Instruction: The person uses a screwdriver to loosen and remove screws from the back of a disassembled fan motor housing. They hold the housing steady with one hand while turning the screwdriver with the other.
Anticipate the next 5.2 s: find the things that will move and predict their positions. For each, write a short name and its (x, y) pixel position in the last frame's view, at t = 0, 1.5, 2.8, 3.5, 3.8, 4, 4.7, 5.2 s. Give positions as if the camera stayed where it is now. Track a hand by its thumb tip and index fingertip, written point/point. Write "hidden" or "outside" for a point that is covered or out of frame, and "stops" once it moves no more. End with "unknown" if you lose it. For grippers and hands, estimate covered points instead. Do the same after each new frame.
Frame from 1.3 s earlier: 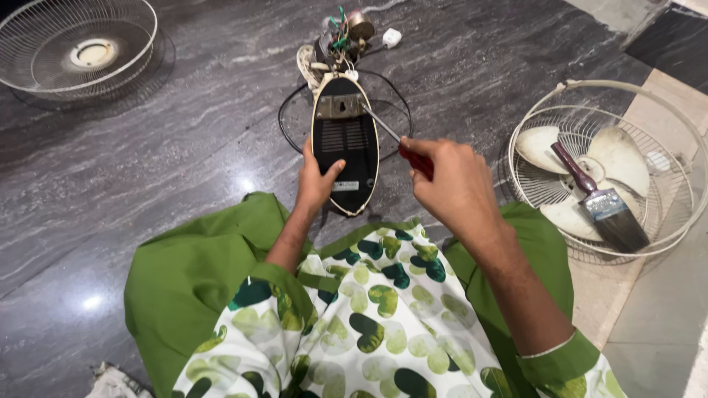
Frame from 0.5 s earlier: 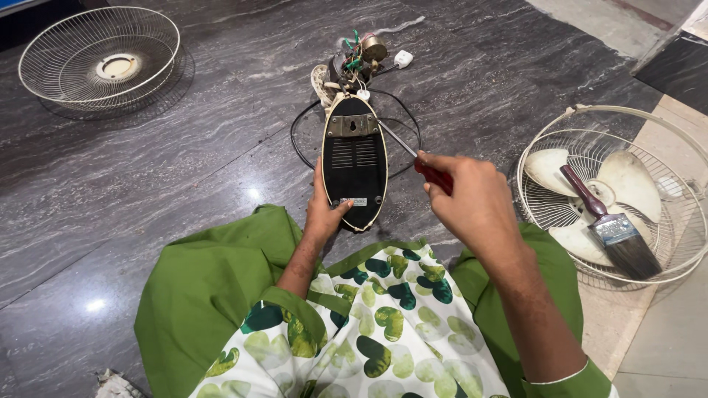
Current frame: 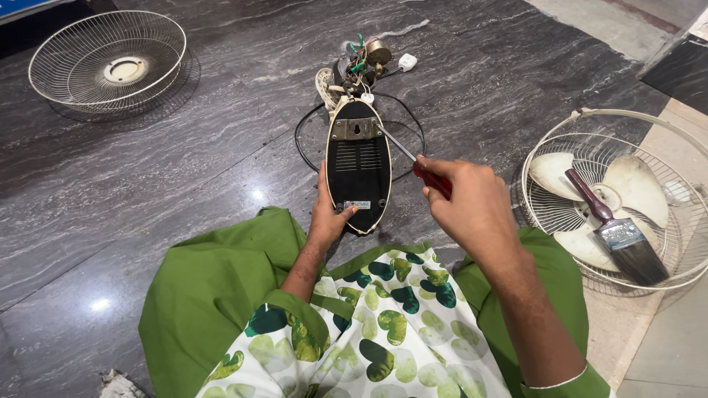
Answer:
red-handled screwdriver: (421, 168) (411, 159) (425, 138) (452, 147) (455, 127) (431, 139) (452, 153) (437, 149)
fan housing with black back plate and motor: (358, 155) (354, 153) (372, 153) stops
left hand: (356, 209)/(321, 160) (356, 156)/(324, 93) (371, 166)/(362, 92) (370, 168)/(361, 95) (371, 168)/(361, 95) (370, 168)/(360, 96) (373, 167)/(368, 96) (370, 164)/(367, 95)
right hand: (427, 188)/(421, 161) (425, 180)/(421, 145) (464, 170)/(431, 150) (465, 165)/(460, 143) (487, 139)/(459, 126) (473, 156)/(444, 128) (475, 180)/(455, 144) (460, 187)/(426, 138)

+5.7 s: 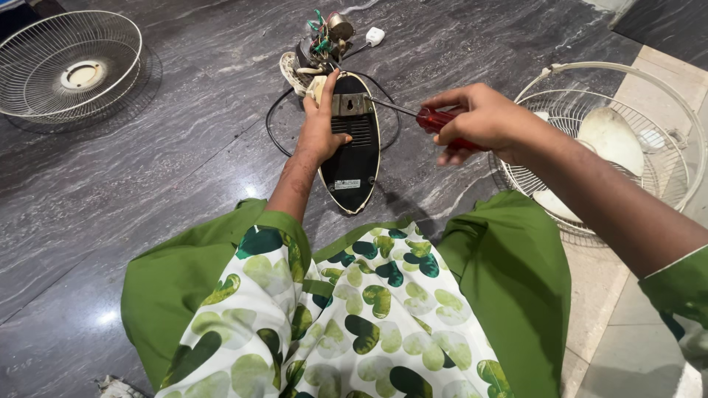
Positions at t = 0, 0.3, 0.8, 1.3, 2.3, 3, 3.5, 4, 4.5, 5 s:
red-handled screwdriver: (424, 117) (415, 111) (424, 123) (415, 120) (418, 132) (401, 120) (408, 120) (411, 129) (392, 132) (399, 131)
left hand: (349, 143)/(335, 70) (347, 145)/(336, 72) (349, 148)/(335, 77) (349, 150)/(335, 79) (396, 117)/(404, 120) (385, 105)/(395, 111) (383, 112)/(393, 112) (381, 117)/(390, 112) (372, 117)/(379, 114) (367, 119)/(372, 117)
right hand: (444, 141)/(424, 106) (439, 120)/(406, 107) (436, 136)/(409, 110) (464, 144)/(418, 132) (427, 145)/(419, 105) (430, 137)/(409, 128) (426, 139)/(428, 124) (423, 142)/(437, 126) (394, 165)/(399, 121) (410, 153)/(415, 136)

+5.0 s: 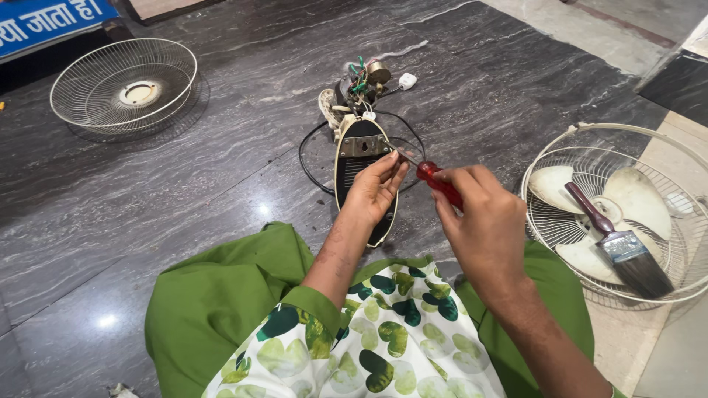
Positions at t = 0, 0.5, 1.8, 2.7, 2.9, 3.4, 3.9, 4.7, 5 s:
red-handled screwdriver: (425, 170) (426, 172) (442, 188) (431, 196) (434, 179) stops
left hand: (393, 155)/(398, 154) (377, 157)/(375, 139) (377, 141)/(372, 136) (327, 200)/(318, 205) (325, 222)/(318, 221) (326, 245)/(319, 239) (328, 244)/(322, 239) (327, 237)/(318, 233) (327, 236)/(319, 232)
right hand: (436, 194)/(443, 178) (454, 199)/(445, 165) (462, 215)/(462, 192) (447, 216)/(446, 196) (453, 204)/(454, 182) (450, 200)/(450, 178) (453, 201)/(451, 177) (452, 199)/(446, 180) (450, 198)/(446, 180)

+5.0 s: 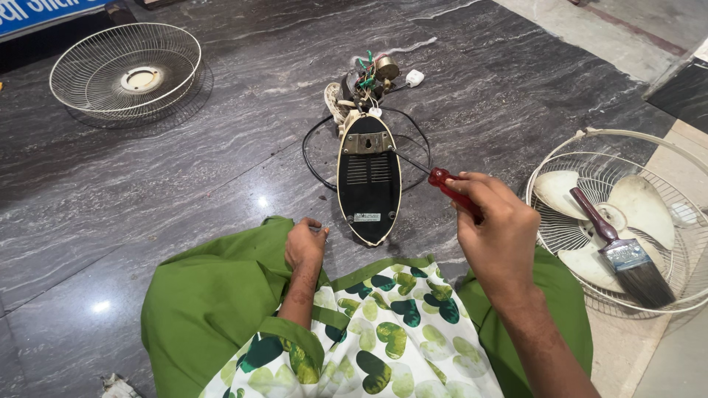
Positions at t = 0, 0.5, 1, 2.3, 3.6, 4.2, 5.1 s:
red-handled screwdriver: (437, 177) (426, 172) (404, 159) (431, 172) (432, 163) (455, 166) (441, 177)
fan housing with black back plate and motor: (368, 166) (368, 166) (368, 166) (374, 170) (383, 167) (379, 170) (376, 172)
left hand: (327, 232)/(318, 227) (337, 206)/(330, 205) (410, 156)/(415, 166) (370, 146)/(364, 122) (381, 178)/(356, 122) (377, 183)/(353, 127) (374, 181)/(367, 125)
right hand: (454, 200)/(450, 181) (448, 195)/(431, 187) (425, 197)/(412, 182) (438, 189)/(440, 167) (458, 188)/(442, 170) (477, 182)/(470, 160) (467, 186)/(469, 182)

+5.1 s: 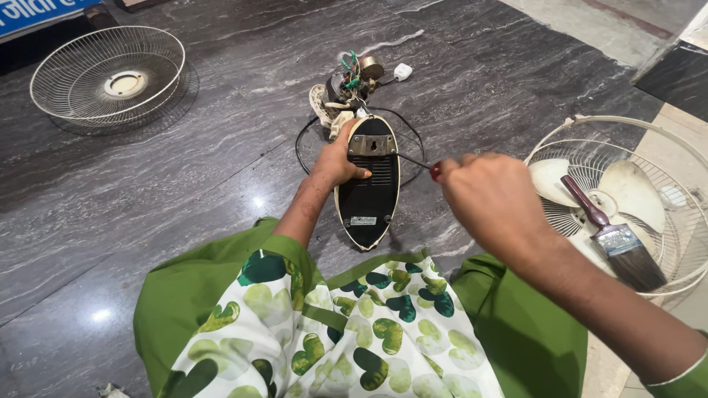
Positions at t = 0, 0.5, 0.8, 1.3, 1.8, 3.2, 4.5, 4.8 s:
red-handled screwdriver: (433, 170) (434, 175) (429, 170) (450, 177) (449, 177) (448, 185) (442, 177) (436, 191)
left hand: (367, 177)/(357, 121) (368, 177)/(357, 117) (369, 177)/(358, 118) (371, 176)/(359, 116) (370, 176)/(359, 115) (359, 178)/(347, 119) (356, 174)/(343, 116) (329, 191)/(315, 171)
right hand: (458, 179)/(460, 174) (452, 200)/(439, 187) (468, 192)/(452, 178) (456, 202)/(468, 168) (463, 194)/(469, 179) (447, 201)/(463, 192) (455, 187)/(452, 178) (438, 206)/(433, 189)

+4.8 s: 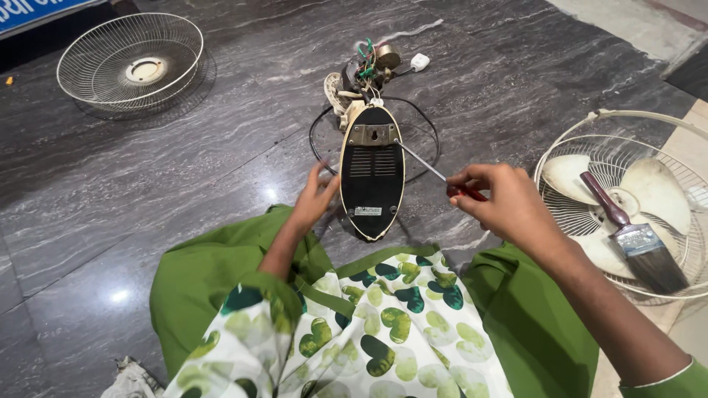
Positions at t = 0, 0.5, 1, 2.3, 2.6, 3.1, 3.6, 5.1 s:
red-handled screwdriver: (449, 185) (447, 191) (439, 199) (446, 225) (452, 219) (454, 219) (446, 220) (437, 196)
left hand: (341, 181)/(328, 161) (335, 232)/(326, 225) (329, 235)/(323, 228) (384, 144)/(388, 143) (387, 146)/(391, 143) (386, 146)/(390, 143) (388, 145)/(391, 143) (384, 141)/(393, 142)
right hand: (451, 199)/(447, 182) (453, 210)/(451, 194) (440, 219)/(440, 203) (452, 251)/(453, 218) (458, 245)/(459, 212) (458, 245)/(459, 214) (452, 239)/(451, 214) (437, 209)/(443, 191)

